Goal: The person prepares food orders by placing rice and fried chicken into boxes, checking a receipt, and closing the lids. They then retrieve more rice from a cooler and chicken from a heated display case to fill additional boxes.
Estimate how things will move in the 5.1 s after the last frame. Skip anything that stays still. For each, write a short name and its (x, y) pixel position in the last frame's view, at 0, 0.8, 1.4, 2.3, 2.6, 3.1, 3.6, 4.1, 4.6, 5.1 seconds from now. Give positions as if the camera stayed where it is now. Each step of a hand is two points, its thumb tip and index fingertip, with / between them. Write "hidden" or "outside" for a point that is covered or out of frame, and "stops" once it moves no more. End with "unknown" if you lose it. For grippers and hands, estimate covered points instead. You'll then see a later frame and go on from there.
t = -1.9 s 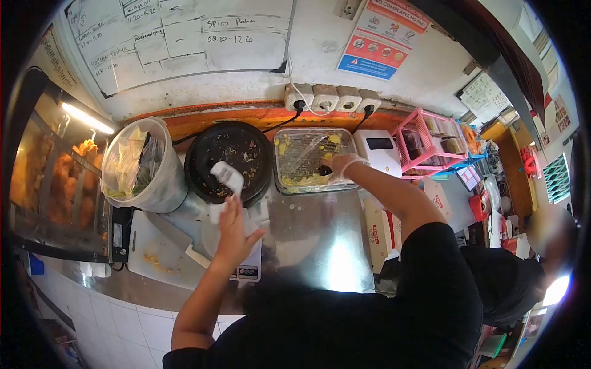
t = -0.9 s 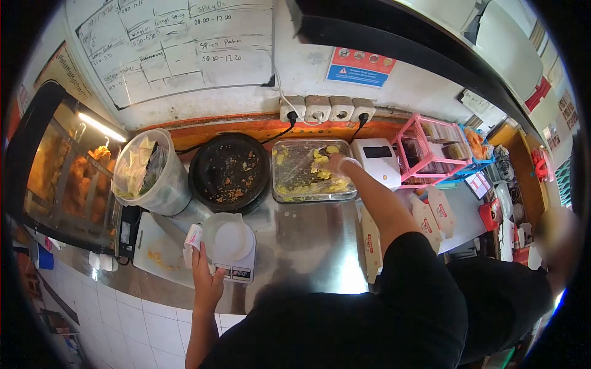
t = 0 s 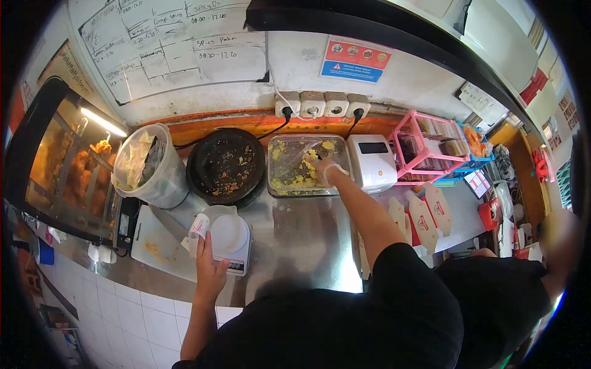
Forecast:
paper order receipt: (199, 227) (203, 225) (201, 229) (247, 225) (264, 223) (211, 226) (197, 228) (185, 229) (187, 230) (187, 237)
small black tongs: (313, 155) hidden hidden (368, 249) (360, 246) (310, 154) (323, 142) (327, 150) (319, 173) (321, 176)
right hand: (308, 159)/(320, 161) (308, 161)/(319, 171) (304, 165)/(325, 159) (377, 254)/(375, 255) (369, 258)/(373, 242) (315, 160)/(317, 149) (322, 147)/(319, 134) (329, 157)/(329, 148) (323, 191)/(316, 166) (323, 194)/(316, 172)

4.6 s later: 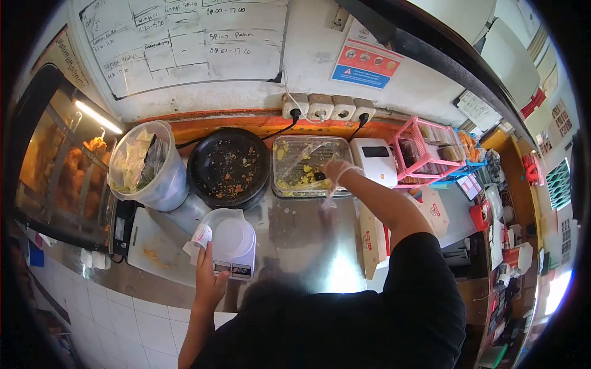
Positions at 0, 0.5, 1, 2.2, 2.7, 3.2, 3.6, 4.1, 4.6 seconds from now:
paper order receipt: (199, 237) (199, 245) (195, 251) (271, 240) (358, 235) (339, 231) (267, 193) (157, 149) (84, 164)
small black tongs: (320, 175) (322, 178) (320, 173) (411, 197) (385, 248) (386, 199) (315, 163) stops
left hand: (229, 273)/(208, 242) (227, 279)/(206, 251) (227, 284)/(203, 256) (291, 280)/(267, 245) (372, 274)/(344, 240) (360, 271)/(331, 237) (307, 228)/(277, 198) (184, 170)/(165, 148) (64, 183)/(89, 150)
right hand: (329, 194)/(322, 169) (329, 197)/(321, 175) (321, 187)/(329, 180) (420, 198)/(415, 210) (402, 256)/(405, 247) (408, 211)/(412, 198) (295, 154)/(313, 134) (193, 213)/(196, 187) (153, 135)/(160, 130)

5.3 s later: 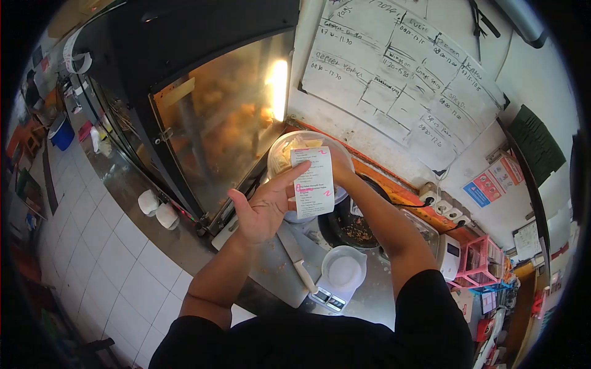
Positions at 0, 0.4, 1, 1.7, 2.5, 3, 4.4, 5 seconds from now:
paper order receipt: (313, 182) (310, 189) (344, 228) (466, 313) (417, 312) hidden (476, 326) (466, 334)
green sauce packet: hidden hidden (354, 183) (392, 308) (386, 316) (386, 316) (386, 316) hidden
green sauce packet: hidden hidden (389, 185) (424, 278) (434, 327) (433, 323) (452, 324) (452, 324)
takeaway box with chicken and rice: (421, 313) (421, 313) (421, 313) (421, 313) (421, 313) (428, 315) (450, 317) (450, 317)
takeaway box with chicken and rice: (435, 316) (435, 316) (435, 316) (435, 316) (435, 316) (433, 316) (456, 318) (456, 318)
takeaway box with chicken and rice: (450, 315) (450, 315) (450, 315) (450, 315) (444, 315) (461, 318) stops
takeaway box with chicken and rice: (462, 309) (462, 309) (462, 309) (462, 309) (462, 309) (462, 309) (462, 309) (474, 316)
left hand: (218, 191)/(308, 165) (286, 190)/(302, 168) (337, 242)/(318, 191) (464, 320)/(472, 306) (417, 318)/(422, 309) (438, 307)/(438, 309) (482, 319)/(481, 317) (483, 325)/(490, 320)
right hand: (317, 175)/(323, 167) (308, 198)/(309, 180) (382, 194)/(387, 181) (430, 325)/(430, 320) (447, 325)/(451, 323) (435, 333)/(436, 330) (470, 340)/(471, 339) (468, 334)/(470, 332)

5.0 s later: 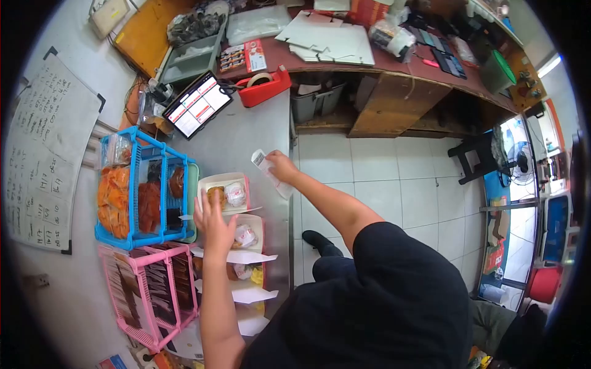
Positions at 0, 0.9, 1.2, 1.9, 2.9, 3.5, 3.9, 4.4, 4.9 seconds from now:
paper order receipt: (271, 173) (267, 187) stops
takeaway box with chicken and rice: (242, 238) (239, 239) (228, 240) stops
left hand: (234, 215)/(217, 190) (228, 242)/(206, 224) (250, 347)/(228, 343) unknown
right hand: (270, 168)/(265, 157) (267, 174)/(257, 161) (258, 270)/(248, 265) outside outside outside unknown

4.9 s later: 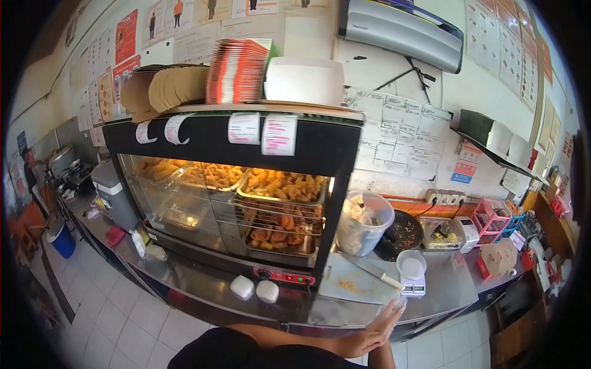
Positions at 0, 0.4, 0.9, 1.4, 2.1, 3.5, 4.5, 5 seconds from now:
empty red takeaway box: hidden hidden hidden (539, 166) (545, 170) (557, 192) (495, 246) (499, 237)
empty red takeaway box: hidden hidden hidden hidden hidden hidden (487, 256) (467, 260)
empty red takeaway box: hidden hidden hidden hidden hidden hidden (491, 255) (471, 260)
empty red takeaway box: hidden hidden hidden hidden hidden (553, 188) (522, 232) (503, 238)
left hand: (380, 346)/(380, 344) (460, 346)/(460, 345) (454, 260)/(451, 259) (500, 230)/(499, 226) (548, 205)/(548, 200) (548, 205)/(549, 182) (488, 256)/(486, 256) (468, 262)/(467, 262)
right hand: (386, 312)/(396, 298) (488, 306)/(476, 286) (528, 199)/(535, 189) (541, 181)/(541, 179) (544, 181)/(543, 180) (565, 198)/(565, 193) (497, 258)/(493, 261) (499, 254)/(496, 253)

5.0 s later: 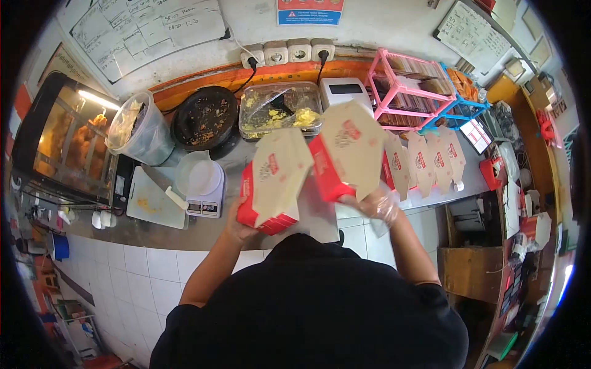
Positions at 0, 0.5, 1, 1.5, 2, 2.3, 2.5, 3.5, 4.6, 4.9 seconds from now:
empty red takeaway box: (346, 152) (365, 175) (369, 175) (369, 175) (369, 175) (369, 175) (369, 175) hidden hidden hidden
empty red takeaway box: (274, 180) (263, 180) (319, 164) (343, 179) (344, 175) (344, 175) (344, 175) hidden hidden hidden
empty red takeaway box: (272, 185) (260, 186) (259, 181) (250, 188) (279, 181) (306, 172) (314, 173) hidden hidden hidden
empty red takeaway box: (271, 190) (259, 191) (257, 186) (249, 193) (272, 189) (249, 187) (262, 184) stops
left hand: (246, 195)/(267, 188) (231, 192)/(257, 183) (232, 198)/(252, 189) (222, 197)/(247, 189) (242, 197)/(265, 189) (224, 194)/(246, 183) (239, 192)/(258, 184) (161, 296)/(166, 295) (94, 249)/(99, 250) (60, 221)/(60, 218)
right hand: (343, 195)/(343, 186) (383, 175)/(382, 162) (308, 203)/(303, 194) (354, 186)/(351, 176) (287, 207)/(284, 204) (309, 206)/(308, 203) (303, 208)/(306, 204) (106, 254)/(99, 245) (47, 189)/(43, 177) (50, 191)/(48, 176)

